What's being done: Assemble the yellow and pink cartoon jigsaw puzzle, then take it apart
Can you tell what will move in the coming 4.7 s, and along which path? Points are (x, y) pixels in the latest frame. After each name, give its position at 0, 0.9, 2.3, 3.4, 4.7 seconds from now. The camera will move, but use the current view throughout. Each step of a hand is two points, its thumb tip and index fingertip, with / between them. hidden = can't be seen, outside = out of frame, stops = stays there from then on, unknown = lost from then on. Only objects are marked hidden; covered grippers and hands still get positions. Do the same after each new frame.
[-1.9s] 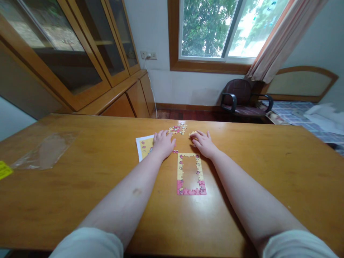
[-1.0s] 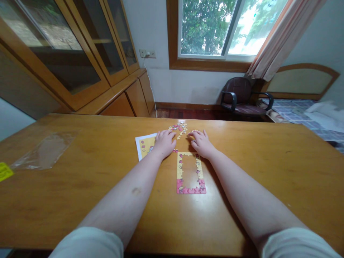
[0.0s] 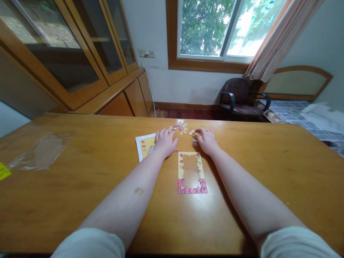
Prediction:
left hand: (177, 139)/(175, 132) (175, 139)/(172, 132) (171, 138)/(176, 136) stops
right hand: (197, 136)/(194, 133) (191, 136)/(187, 139) (195, 134)/(195, 142) (181, 135)/(176, 129) (186, 132)/(182, 130)

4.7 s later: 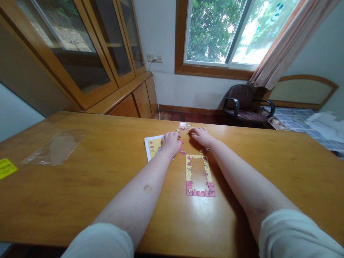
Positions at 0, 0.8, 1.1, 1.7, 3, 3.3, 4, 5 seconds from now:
left hand: (178, 140)/(180, 138) (178, 140)/(180, 137) (178, 140)/(180, 137) (178, 140)/(180, 138) (178, 140)/(180, 137) (178, 140)/(181, 137) (176, 140)/(178, 136) (186, 145)/(189, 142)
right hand: (193, 135)/(189, 133) (195, 133)/(192, 131) (199, 136)/(194, 139) (215, 139)/(210, 138) (191, 131)/(191, 127) (189, 129)/(189, 127) (191, 128)/(190, 129) (196, 139)/(197, 146)

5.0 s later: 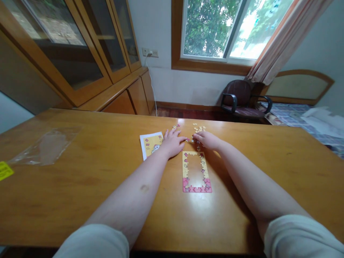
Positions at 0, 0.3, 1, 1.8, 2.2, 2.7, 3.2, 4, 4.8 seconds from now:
left hand: (183, 142)/(187, 139) (174, 137)/(176, 138) (173, 137)/(172, 131) (173, 137)/(171, 130) (173, 137)/(171, 132) (176, 138)/(177, 132) (174, 134)/(177, 128) (176, 141)/(178, 140) (179, 150)/(179, 148)
right hand: (193, 135)/(194, 142) (189, 133)/(188, 135) (181, 131)/(178, 130) (185, 130)/(186, 132) (191, 135)/(188, 134) (183, 133)/(179, 132) (194, 132)/(193, 131) (208, 144)/(203, 144) (199, 151)/(196, 155)

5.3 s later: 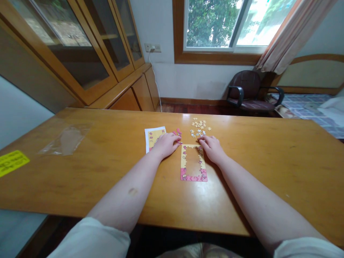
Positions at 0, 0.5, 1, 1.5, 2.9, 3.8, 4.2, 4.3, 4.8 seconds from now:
pink puzzle piece: (180, 143) (180, 142) (179, 143) (196, 167) stops
left hand: (179, 144)/(180, 140) (179, 143)/(180, 143) (178, 143)/(178, 144) (195, 167)/(196, 167) (184, 150)/(183, 145) (193, 168)/(192, 166) (192, 162)/(191, 161) (187, 152)/(186, 152) (176, 139)/(177, 138)
right hand: (200, 140)/(197, 142) (203, 138)/(200, 140) (203, 137)/(200, 141) (203, 137)/(201, 141) (199, 142)/(200, 149) (200, 141)/(200, 147) stops

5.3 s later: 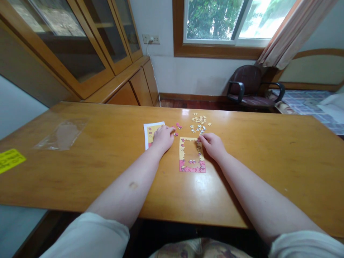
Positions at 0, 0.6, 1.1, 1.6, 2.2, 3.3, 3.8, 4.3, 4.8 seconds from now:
pink puzzle piece: (176, 135) (175, 134) (180, 135) (187, 145) (190, 148) (195, 150) (196, 159) stops
left hand: (174, 134)/(175, 131) (176, 135)/(175, 134) (179, 134)/(181, 134) (186, 143)/(188, 141) (188, 145)/(187, 142) (194, 152)/(194, 148) (196, 164)/(198, 163) stops
right hand: (200, 137)/(199, 142) (199, 137)/(199, 143) (199, 137)/(199, 143) (195, 143)/(194, 143) (191, 149)/(191, 147) (198, 140)/(197, 137) (201, 136)/(199, 138) stops

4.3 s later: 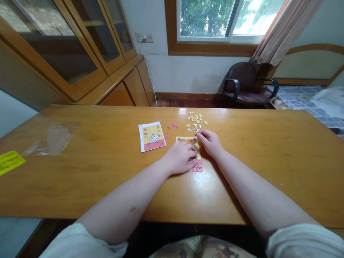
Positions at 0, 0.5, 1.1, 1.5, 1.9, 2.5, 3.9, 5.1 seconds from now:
left hand: (196, 164)/(196, 161) (196, 164)/(195, 161) (196, 163)/(195, 161) (195, 162)/(193, 161) (189, 162)/(187, 160) (188, 161)/(186, 160) (191, 161)/(192, 161) (191, 162)/(197, 163)

